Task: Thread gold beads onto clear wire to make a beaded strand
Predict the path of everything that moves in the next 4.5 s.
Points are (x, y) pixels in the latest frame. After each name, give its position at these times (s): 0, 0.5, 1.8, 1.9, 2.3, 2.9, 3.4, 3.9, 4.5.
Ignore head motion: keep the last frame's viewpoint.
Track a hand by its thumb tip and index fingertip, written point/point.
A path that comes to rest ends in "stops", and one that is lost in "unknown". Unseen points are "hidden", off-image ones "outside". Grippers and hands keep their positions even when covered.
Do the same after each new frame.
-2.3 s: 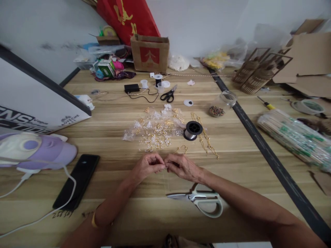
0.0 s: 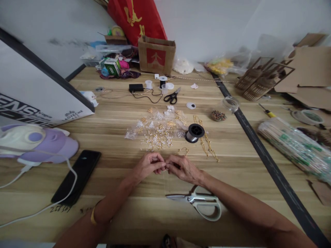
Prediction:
right hand: (167, 167)/(166, 169) (167, 167)/(166, 169) (167, 172)/(162, 173) (167, 172)/(163, 173) (168, 167)/(167, 168) (167, 166)/(164, 161) (166, 165)/(164, 160) (167, 164)/(165, 161) (166, 166)/(165, 167)

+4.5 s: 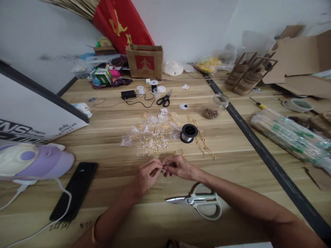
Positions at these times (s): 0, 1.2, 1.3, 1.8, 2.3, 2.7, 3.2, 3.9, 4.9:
left hand: (161, 167)/(163, 173) (161, 167)/(162, 169) (161, 167)/(161, 169) (161, 164)/(160, 167) (162, 161)/(158, 166) (162, 162)/(158, 166) (159, 161)/(157, 167) (159, 166)/(155, 170) (163, 167)/(160, 165)

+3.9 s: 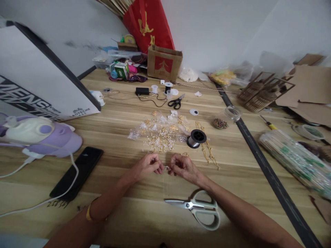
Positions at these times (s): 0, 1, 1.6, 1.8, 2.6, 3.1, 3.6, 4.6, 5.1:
left hand: (165, 164)/(159, 167) (169, 165)/(165, 163) (167, 168)/(168, 168) (167, 169)/(167, 171) (167, 166)/(164, 167) (167, 166)/(165, 168) stops
right hand: (170, 167)/(172, 168) (168, 166)/(170, 169) (169, 167)/(169, 170) (168, 167)/(169, 170) (176, 155)/(181, 163) (175, 163)/(169, 157) (169, 166)/(167, 170) (170, 169)/(170, 169) (171, 168)/(170, 168)

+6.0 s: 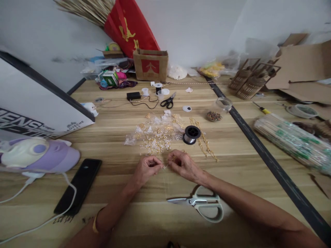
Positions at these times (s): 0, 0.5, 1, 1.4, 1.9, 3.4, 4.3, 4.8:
right hand: (170, 163)/(169, 162) (167, 169)/(164, 169) (165, 169)/(166, 169) (166, 170)/(167, 170) (167, 168)/(168, 170) (164, 165)/(168, 168) (165, 168)/(168, 169) (165, 169)/(168, 170)

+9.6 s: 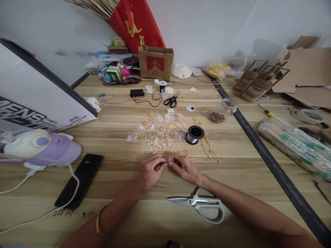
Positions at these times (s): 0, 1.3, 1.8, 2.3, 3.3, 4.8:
right hand: (168, 163)/(170, 167) (168, 161)/(171, 166) (168, 162)/(171, 166) (168, 163)/(170, 167) (168, 162)/(170, 165) (172, 157)/(173, 159)

